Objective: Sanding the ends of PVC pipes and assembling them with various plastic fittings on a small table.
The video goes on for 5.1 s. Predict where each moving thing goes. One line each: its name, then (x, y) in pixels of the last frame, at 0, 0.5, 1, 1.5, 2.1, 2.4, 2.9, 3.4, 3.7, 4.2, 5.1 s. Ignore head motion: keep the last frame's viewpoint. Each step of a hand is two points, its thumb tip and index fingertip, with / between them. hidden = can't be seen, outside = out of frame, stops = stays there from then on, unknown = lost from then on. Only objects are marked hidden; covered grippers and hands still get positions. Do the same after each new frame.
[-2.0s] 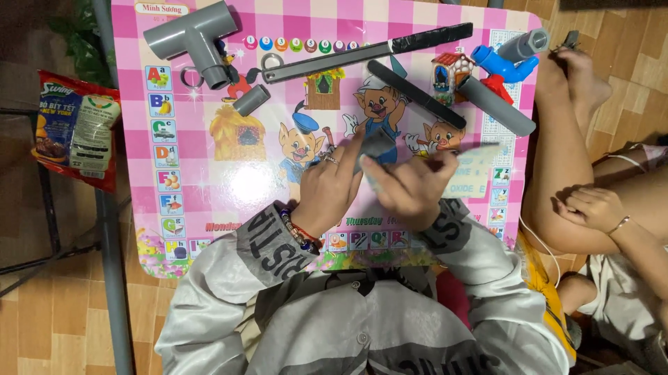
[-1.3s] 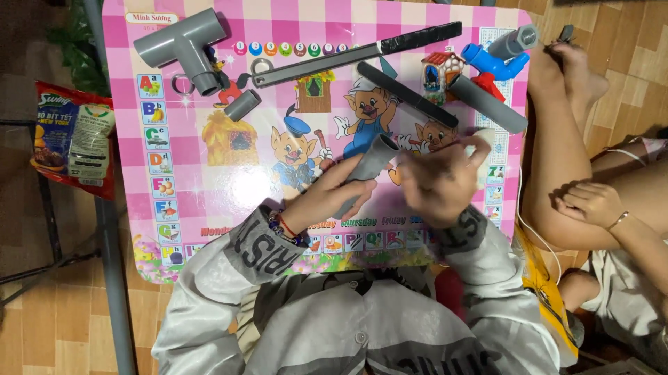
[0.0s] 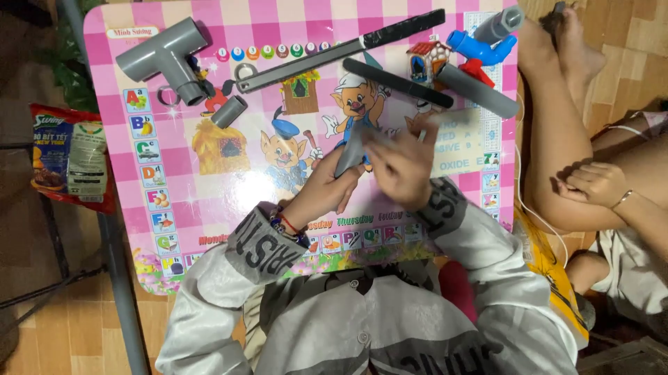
gray PVC pipe with flared end: (352, 149) (350, 148) (367, 183) (358, 162) (360, 171) (356, 166) (346, 170) (319, 130) (326, 134) (334, 134) (336, 129)
maroon sandpaper strip: (459, 144) (448, 146) (425, 135) (432, 144) (444, 142) (566, 165) (446, 141) (350, 131) (352, 135) (359, 136) (375, 103)
blue tap with red handle: (480, 54) (480, 54) (480, 54) (480, 54) (480, 54) (480, 54) (480, 54) (480, 54) (469, 55) (473, 75) (166, 147)
straight gray PVC pipe: (478, 92) (478, 92) (478, 92) (478, 92) (478, 92) (478, 92) (478, 92) (478, 92) (467, 88) (470, 103) (214, 169)
left hand: (358, 169)/(357, 175) (357, 167)/(362, 168) (373, 204)/(375, 199) (364, 185)/(368, 171) (367, 187)/(372, 166) (367, 190)/(370, 169) (353, 180)/(363, 163) (349, 168)/(343, 132) (353, 168)/(346, 129) (360, 170)/(353, 126) (362, 193)/(373, 147)
right hand: (365, 147)/(362, 145) (367, 141)/(361, 140) (403, 131)/(409, 142) (389, 141)/(402, 155) (384, 153)/(389, 152) (562, 204)/(571, 199) (387, 190)/(371, 196) (483, 104)/(509, 55) (475, 109)/(480, 52) (482, 120)/(482, 62) (206, 148)/(164, 176)

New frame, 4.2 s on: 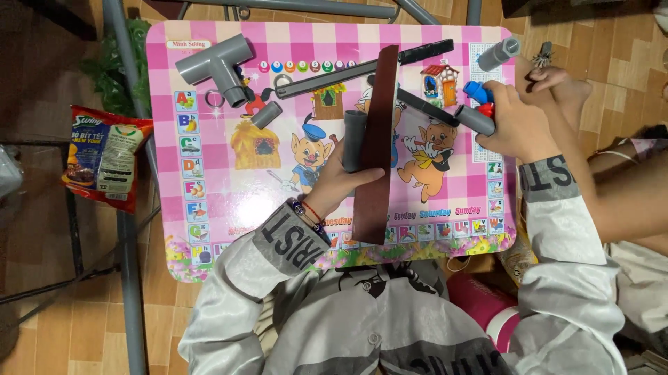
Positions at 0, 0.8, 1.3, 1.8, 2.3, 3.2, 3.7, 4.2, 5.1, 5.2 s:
gray PVC pipe with flared end: (354, 141) (356, 137) (357, 134) (345, 140) (337, 140) (370, 176) (380, 169) (379, 177) (392, 184) (392, 182)
maroon sandpaper strip: (377, 144) (390, 116) (378, 138) (366, 142) (361, 139) (534, 109) (440, 164) (453, 156) (479, 139) (500, 141)
blue tap with red handle: (479, 95) (196, 148) (185, 140) stops
straight gray PVC pipe: (476, 120) (238, 171) (223, 150) stops
gray hex threaded adapter: (498, 54) (498, 54) (493, 52) outside (286, 42) stops
left hand: (377, 174)/(371, 135) (376, 198)/(387, 157) (381, 160)/(370, 127) (365, 169)/(366, 135) (350, 171)/(364, 136) (358, 154)/(389, 168) (362, 163)/(378, 196) (366, 157)/(391, 180) (391, 185)/(395, 168) (396, 187)/(395, 156)
right hand: (487, 136)/(487, 84) (230, 152)/(189, 175) (453, 14)/(479, 12) (369, 15)/outside (310, 19)/outside (489, 140)/(491, 123) (396, 176)/(397, 170) (508, 99)/(514, 102) (414, 139)/(413, 142) (432, 128)/(428, 129)

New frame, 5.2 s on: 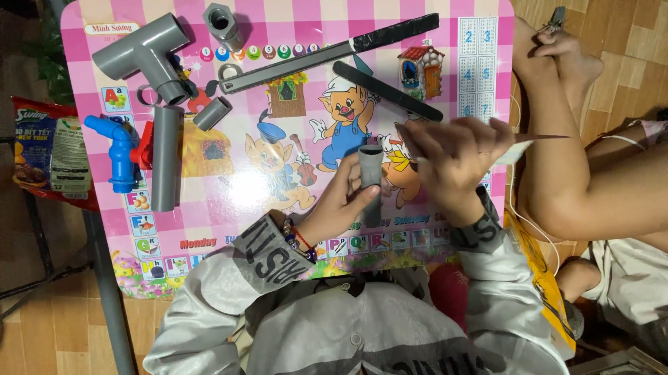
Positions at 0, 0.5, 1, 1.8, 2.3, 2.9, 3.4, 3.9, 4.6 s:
gray PVC pipe with flared end: (371, 182) (355, 181) (377, 173) (373, 180) (355, 185) (359, 167) (357, 159) (362, 164) (363, 169)
maroon sandpaper strip: (491, 143) (447, 149) (452, 161) (467, 149) (464, 143) (462, 155) (485, 143) (457, 102) (447, 99)
left hand: (375, 188)/(374, 153) (380, 189)/(378, 167) (382, 185)/(381, 161) (373, 189)/(361, 154) (351, 165)/(369, 135) (364, 177)/(361, 135) (362, 167)/(360, 150) (375, 168)/(367, 160) (379, 175)/(371, 164)
right hand: (414, 125)/(409, 127) (360, 188)/(361, 187) (373, 183)/(370, 189) (397, 168)/(394, 168) (381, 162)/(377, 163) (377, 171)/(369, 166) (389, 152)/(384, 158) (385, 159)/(380, 163) (384, 175)/(378, 173)

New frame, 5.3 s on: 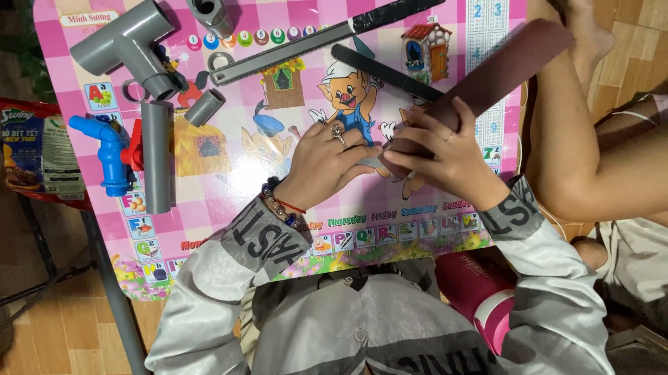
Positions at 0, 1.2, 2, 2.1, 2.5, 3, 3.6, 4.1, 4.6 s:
gray PVC pipe with flared end: (363, 160) (375, 161) (384, 157) (382, 157) (380, 158) (380, 158) (380, 157) (381, 148) (366, 154)
maroon sandpaper strip: (480, 92) (492, 184) (490, 191) (490, 184) (481, 215) (468, 205) (466, 214) (509, 185) (521, 120)
left hand: (377, 167)/(371, 154) (387, 166)/(381, 152) (390, 165)/(383, 143) (391, 165)/(384, 144) (393, 161)/(383, 142) (390, 157)/(382, 137) (391, 158)/(383, 144) (387, 155)/(382, 138) (291, 100)/(303, 107)
right hand: (396, 159)/(382, 159) (408, 180)/(392, 158) (406, 178)/(390, 157) (408, 170)/(395, 148) (402, 168)/(395, 140) (392, 169)/(391, 140) (394, 163)/(393, 135) (441, 137)/(437, 109) (446, 90)/(463, 44)

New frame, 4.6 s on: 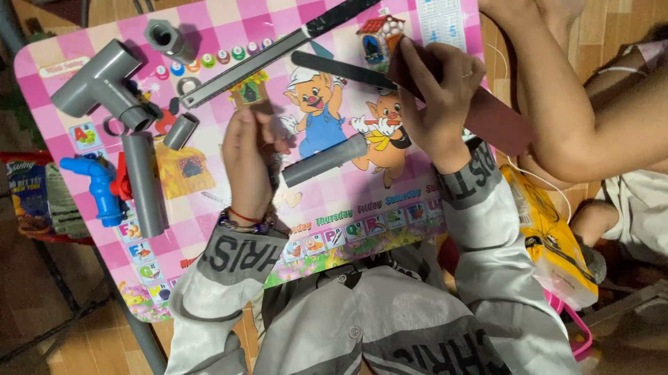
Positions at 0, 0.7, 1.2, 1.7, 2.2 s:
maroon sandpaper strip: (472, 104) (474, 104) (473, 103) (468, 103) (458, 101)
black nail file: (350, 72) (350, 72) (350, 72) (350, 72) (356, 56)
left hand: (252, 117)/(266, 123) (255, 122)/(248, 109) (285, 131)/(279, 115) (315, 133)/(302, 151) (334, 152)/(324, 124)
right hand: (399, 86)/(402, 42) (398, 85)/(396, 48) (400, 86)/(394, 48) (395, 91)/(393, 48) (380, 116)/(365, 80)

